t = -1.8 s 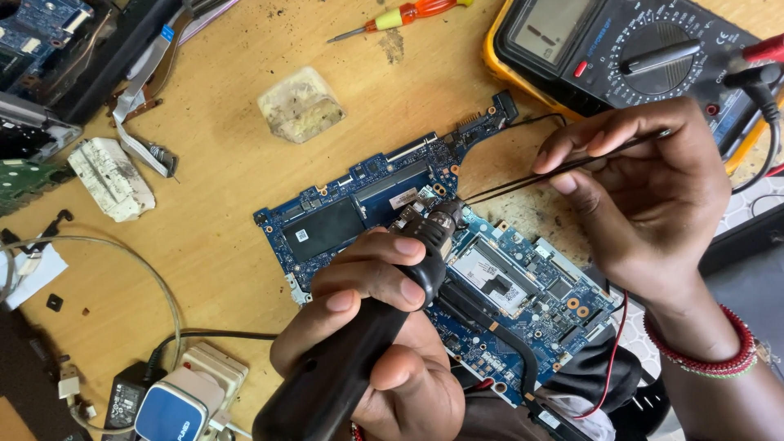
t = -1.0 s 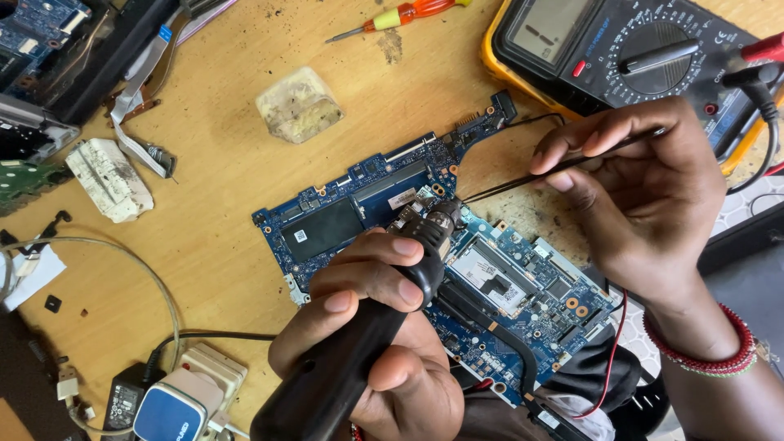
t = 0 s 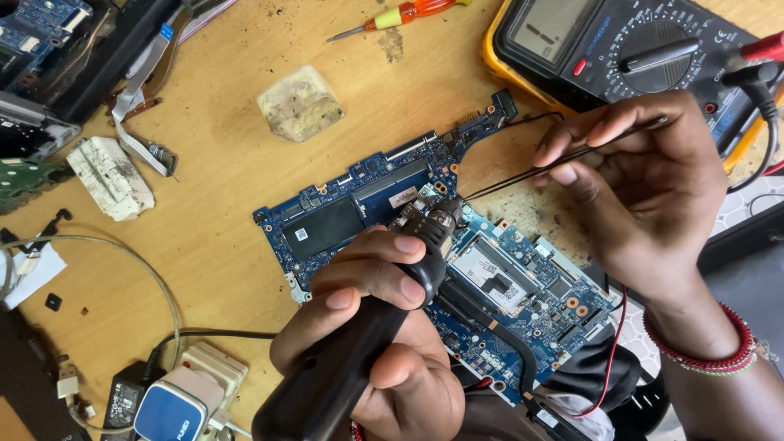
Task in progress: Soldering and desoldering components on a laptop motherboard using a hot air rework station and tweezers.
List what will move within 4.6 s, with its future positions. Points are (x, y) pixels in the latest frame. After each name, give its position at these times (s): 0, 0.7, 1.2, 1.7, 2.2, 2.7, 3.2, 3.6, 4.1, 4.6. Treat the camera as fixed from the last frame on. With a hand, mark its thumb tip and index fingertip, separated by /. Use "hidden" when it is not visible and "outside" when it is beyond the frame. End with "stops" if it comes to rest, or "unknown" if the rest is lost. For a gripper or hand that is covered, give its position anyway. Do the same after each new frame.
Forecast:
black hot air gun: (363, 334) (359, 353) (384, 312) (378, 308) (377, 309) (377, 308) (375, 309) (370, 312) stops
black tweezers: (567, 159) (599, 158) (658, 163) (610, 164) (591, 178) (582, 173) (577, 172) stops
left hand: (385, 369)/(345, 302) (390, 370)/(347, 287) (435, 327)/(275, 216) (428, 326)/(260, 221) (426, 322)/(265, 222) (432, 312)/(267, 219) (425, 317)/(267, 223) (419, 313)/(264, 227) (420, 317)/(262, 228) (416, 322)/(262, 228)
right hand: (555, 167)/(605, 140) (584, 165)/(587, 146) (649, 169)/(667, 147) (605, 172)/(618, 159) (584, 184)/(615, 171) (575, 179)/(617, 163) (570, 179)/(611, 162) stops

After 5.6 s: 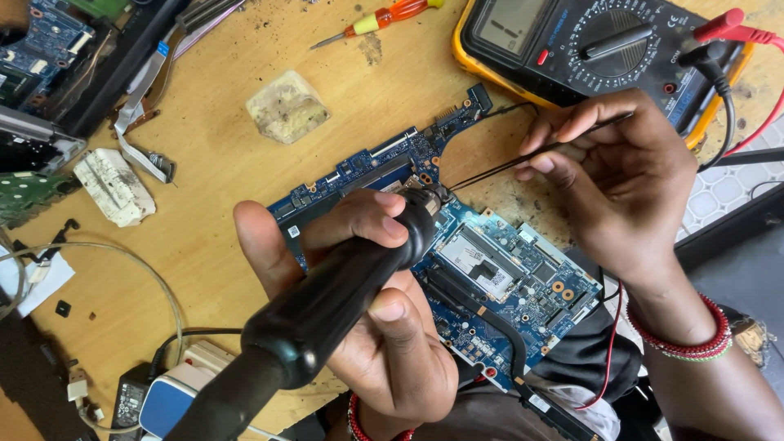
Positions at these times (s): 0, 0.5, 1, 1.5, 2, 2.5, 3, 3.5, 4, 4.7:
black tweezers: (541, 151) (553, 146) (578, 130) (551, 129) (542, 123) (571, 121) (564, 142) (546, 153) stops
right hand: (535, 160)/(571, 138) (554, 154)/(594, 138) (587, 135)/(605, 136) (559, 133)/(556, 129) (560, 128)/(561, 118) (600, 129)/(601, 115) (561, 147)/(599, 131) (545, 157)/(588, 136) stops

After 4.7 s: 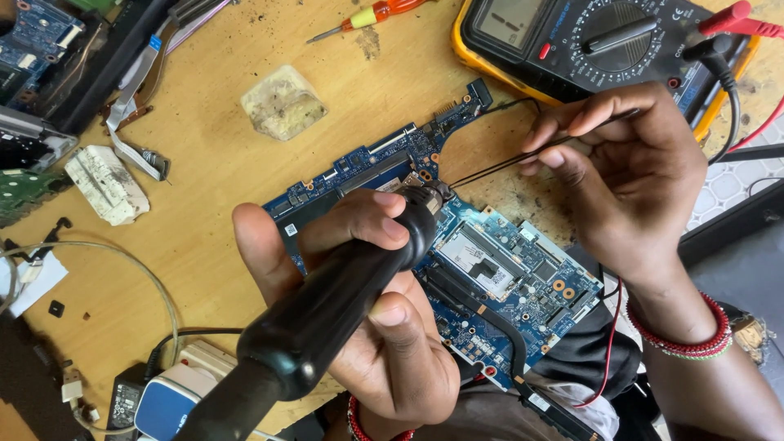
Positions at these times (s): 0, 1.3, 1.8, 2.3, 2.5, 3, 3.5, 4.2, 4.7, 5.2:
black tweezers: (546, 147) (545, 149) (546, 151) (547, 152) (546, 153) (562, 148) (549, 154) stops

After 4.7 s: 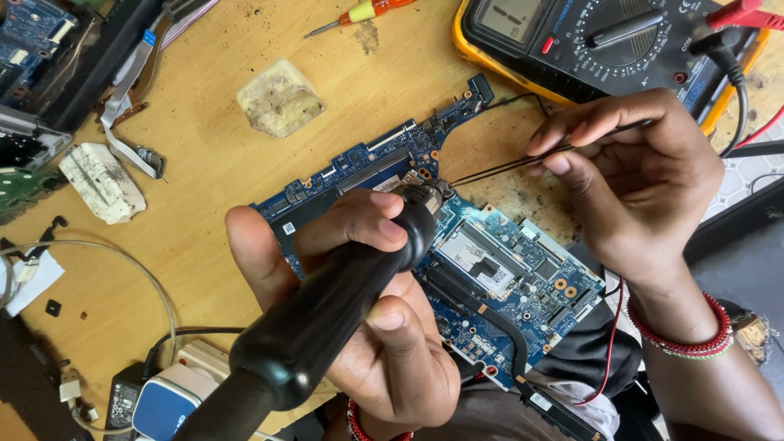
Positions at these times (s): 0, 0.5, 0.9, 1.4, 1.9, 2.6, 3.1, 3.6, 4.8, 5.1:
black hot air gun: (334, 298) (333, 298) (334, 297) (335, 299) (331, 315) (331, 321) (326, 323) hidden (331, 319) (333, 319)
black tweezers: (550, 153) (549, 153) (550, 153) (563, 149) (598, 150) (564, 180) (563, 198) (557, 199) stops
left hand: (378, 306)/(236, 224) (379, 309)/(235, 226) (380, 306)/(235, 225) (380, 312)/(241, 229) (373, 338)/(239, 235) (367, 343)/(242, 237) (366, 347)/(239, 237) unknown
right hand: (550, 154)/(588, 138) (544, 156)/(585, 139) (549, 156)/(588, 138) (560, 155)/(592, 134) (621, 164)/(628, 146) (552, 193)/(569, 190) (558, 208)/(565, 204) (546, 204)/(561, 203) (542, 205)/(555, 207) (547, 203)/(556, 207)

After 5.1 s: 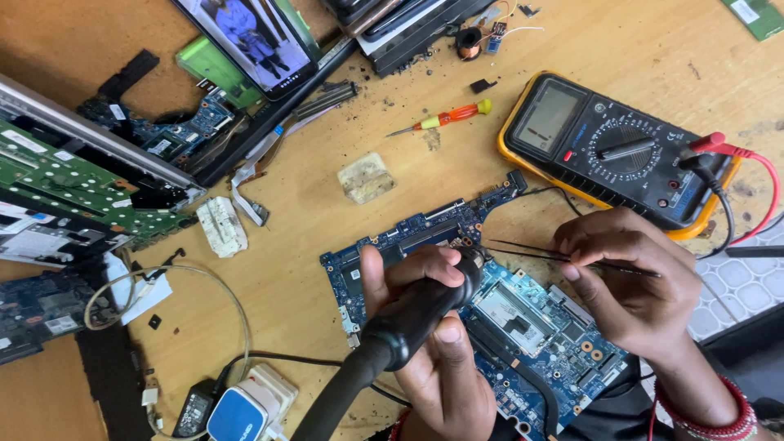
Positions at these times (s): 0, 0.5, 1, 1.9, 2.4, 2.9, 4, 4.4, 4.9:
black hot air gun: (418, 307) (418, 307) (415, 308) (414, 309) (413, 309) (402, 316) (314, 386) (288, 414) outside
black tweezers: (573, 260) (575, 262) (567, 263) (565, 261) (566, 258) (575, 251) (572, 248) (566, 244) (569, 242)
left hand: (441, 322)/(366, 253) (443, 320)/(361, 254) (442, 320)/(360, 254) (444, 319)/(359, 254) (443, 318)/(359, 254) (424, 329)/(338, 271) (322, 410)/(222, 375) (305, 434)/(204, 403) outside/(173, 440)
right hand: (563, 258)/(570, 262) (561, 263)/(572, 264) (553, 262)/(564, 265) (553, 260)/(564, 266) (564, 258)/(570, 265) (571, 251)/(588, 255) (566, 248)/(582, 249) (564, 250)/(576, 254) (576, 245)/(590, 240)

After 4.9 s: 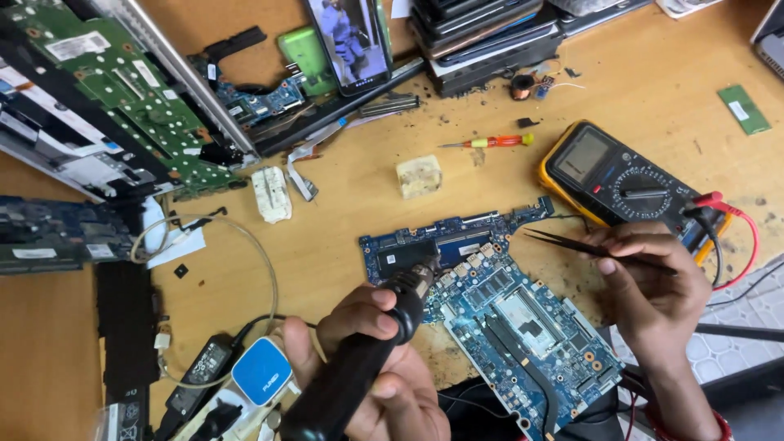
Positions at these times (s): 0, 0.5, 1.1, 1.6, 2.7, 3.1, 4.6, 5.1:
black hot air gun: (361, 353) (335, 347) (345, 342) (345, 341) (338, 349) (335, 349) (329, 353) (324, 353)
black tweezers: (598, 251) (594, 252) (615, 309) (609, 367) (593, 437) outside (689, 209) (736, 217)
blue motherboard with black heat pipe: (522, 333) (522, 333) (522, 333) (522, 333) (523, 325) (593, 300) (638, 145) (633, 151)
left hand: (368, 374)/(286, 325) (354, 361)/(270, 325) (359, 358)/(275, 320) (358, 343)/(277, 314) (363, 351)/(283, 310) (364, 350)/(287, 305) (354, 359)/(277, 309) (350, 359)/(276, 307)
right hand: (603, 255)/(617, 251) (609, 266)/(619, 261) (605, 347)/(598, 337) outside/(585, 387) outside outside (641, 266)/(655, 238) (655, 276)/(695, 243)

